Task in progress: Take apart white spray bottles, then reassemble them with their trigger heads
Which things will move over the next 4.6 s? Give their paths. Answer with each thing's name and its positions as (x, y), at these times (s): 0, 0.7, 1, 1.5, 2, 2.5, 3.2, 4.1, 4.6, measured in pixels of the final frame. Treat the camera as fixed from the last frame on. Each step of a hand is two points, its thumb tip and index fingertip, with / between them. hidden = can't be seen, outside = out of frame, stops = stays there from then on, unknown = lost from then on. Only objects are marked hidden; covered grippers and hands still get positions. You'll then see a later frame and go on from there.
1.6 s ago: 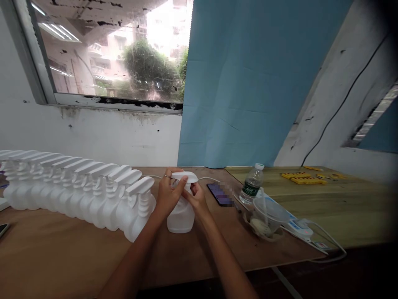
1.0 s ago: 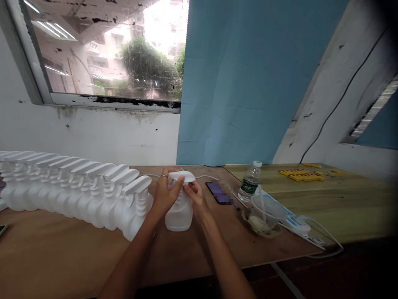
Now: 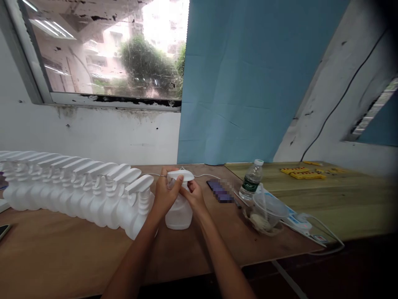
white spray bottle body: (178, 213) (180, 214) (180, 214) (181, 214) (181, 213) (180, 213) (179, 210) (189, 178) (187, 183)
white trigger head: (181, 177) (184, 176) (184, 176) (184, 176) (185, 176) (184, 176) (182, 174) (191, 153) (190, 158)
left hand: (182, 177)/(177, 173) (210, 291)/(216, 291) (204, 294)/(209, 256) (198, 280)/(214, 262) (198, 278)/(212, 264) (197, 278)/(210, 265) (196, 278)/(213, 261) (198, 280)/(212, 259) (195, 263)/(200, 250)
right hand: (178, 185)/(179, 177) (173, 183)/(177, 187) (174, 183)/(178, 187) (172, 183)/(178, 187) (172, 183)/(178, 186) (173, 183)/(178, 185) (175, 192)/(180, 186) (189, 185)/(192, 182) (189, 190)/(189, 185)

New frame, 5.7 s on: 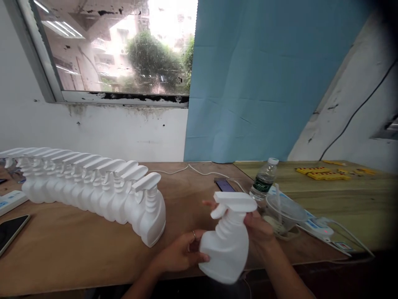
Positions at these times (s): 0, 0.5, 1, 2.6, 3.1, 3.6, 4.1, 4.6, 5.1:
white spray bottle body: (225, 251) (233, 275) (197, 178) (197, 167) stops
white trigger head: (234, 204) (378, 185) hidden (191, 191) (191, 200) (192, 201) (198, 204) (203, 211) (203, 206)
small screwdriver: hidden hidden hidden hidden hidden (209, 208) (207, 212) (219, 233) (221, 230)
thin clear dip tube: hidden (371, 259) hidden (225, 221) stops
left hand: (212, 259)/(216, 238) (208, 244)/(214, 251) (199, 186)/(192, 183) (187, 182)/(191, 186) (190, 185)/(194, 189) (192, 187)/(194, 187) (200, 191)/(201, 191) (208, 196)/(209, 196) (202, 191)/(207, 197)
right hand: (241, 213)/(219, 202) (365, 214)/(314, 199) unknown

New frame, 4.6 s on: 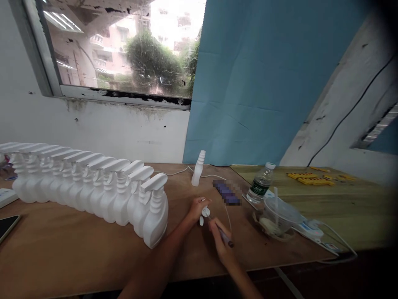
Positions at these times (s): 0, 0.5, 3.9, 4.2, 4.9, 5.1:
white spray bottle body: (155, 222) (155, 222) (185, 175) (186, 168) (193, 168) (192, 170)
white trigger head: (154, 183) (154, 183) (332, 192) (233, 187) (221, 188) (203, 195)
small screwdriver: (223, 235) (225, 232) (373, 226) (283, 208) (229, 197) (214, 200)
thin clear dip tube: hidden hidden (292, 259) (242, 249) (237, 243) (237, 243)
left hand: (210, 198)/(211, 199) (204, 193)/(208, 199) (187, 175)/(182, 171) (190, 174)/(183, 167) (190, 178)/(185, 175) (195, 189)/(194, 187)
right hand: (210, 225)/(212, 235) (215, 219)/(210, 225) (298, 194)/(282, 194) (231, 188)/(234, 195) (222, 191)/(223, 188) (206, 197)/(207, 192)

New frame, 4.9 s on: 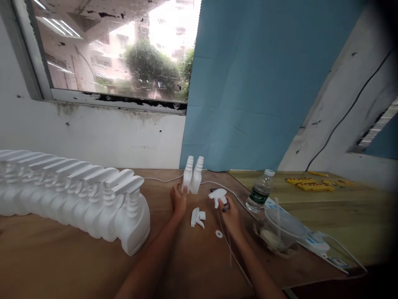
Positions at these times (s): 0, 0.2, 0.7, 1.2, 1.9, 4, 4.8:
white trigger head: (218, 197) (199, 206) (182, 207) (183, 211) (185, 213) (188, 216) (183, 212)
small screwdriver: (226, 207) (210, 211) (212, 218) (208, 231) (207, 234) (214, 236) (211, 240)
left hand: (185, 186)/(180, 182) (190, 199)/(189, 196) (179, 197)/(185, 205) (184, 199)/(184, 210) (187, 201)/(187, 211) (191, 204)/(188, 215) (187, 200)/(187, 214)
right hand: (219, 201)/(220, 196) (202, 208)/(202, 202) (204, 209)/(197, 205) (200, 224)/(199, 225) (200, 227)/(198, 229) (207, 226)/(203, 231) (201, 227)/(196, 231)

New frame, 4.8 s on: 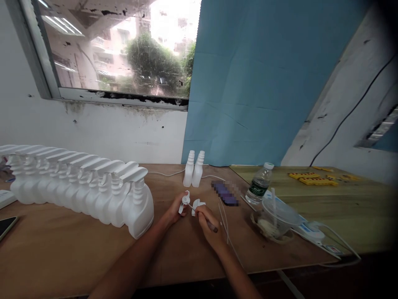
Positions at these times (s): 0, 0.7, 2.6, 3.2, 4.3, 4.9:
white spray bottle body: (141, 213) (141, 213) (191, 197) (176, 178) (180, 167) (180, 169)
white trigger head: (136, 175) (136, 175) (223, 160) (287, 157) (222, 185) (218, 184)
small screwdriver: (210, 224) (218, 214) hidden hidden hidden hidden
thin clear dip tube: hidden hidden hidden (235, 205) (230, 231) (229, 233)
left hand: (188, 191)/(188, 203) (188, 194)/(185, 197) (179, 188)/(189, 197) (168, 181)/(173, 180) (184, 180)/(178, 172) (179, 182)/(175, 179)
right hand: (201, 213)/(196, 217) (209, 204)/(203, 202) (211, 166)/(208, 164) (276, 159)/(263, 157) (219, 188)/(219, 191) (217, 186)/(222, 191)

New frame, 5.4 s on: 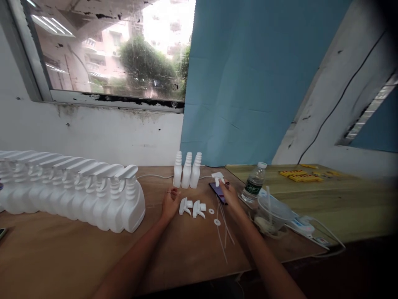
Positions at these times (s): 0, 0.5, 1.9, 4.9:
white trigger head: (218, 178) (180, 200) (173, 206) hidden
white spray bottle with trigger: (133, 205) (133, 205) (133, 205) (187, 186)
small screwdriver: hidden hidden (198, 208) (216, 176)
left hand: (180, 192)/(177, 190) (180, 196)/(180, 193) (174, 192)/(176, 197) (165, 185)/(163, 182)
right hand: (219, 180)/(218, 181) (184, 204)/(180, 196) (184, 203)/(183, 209) (202, 167)/(201, 163)

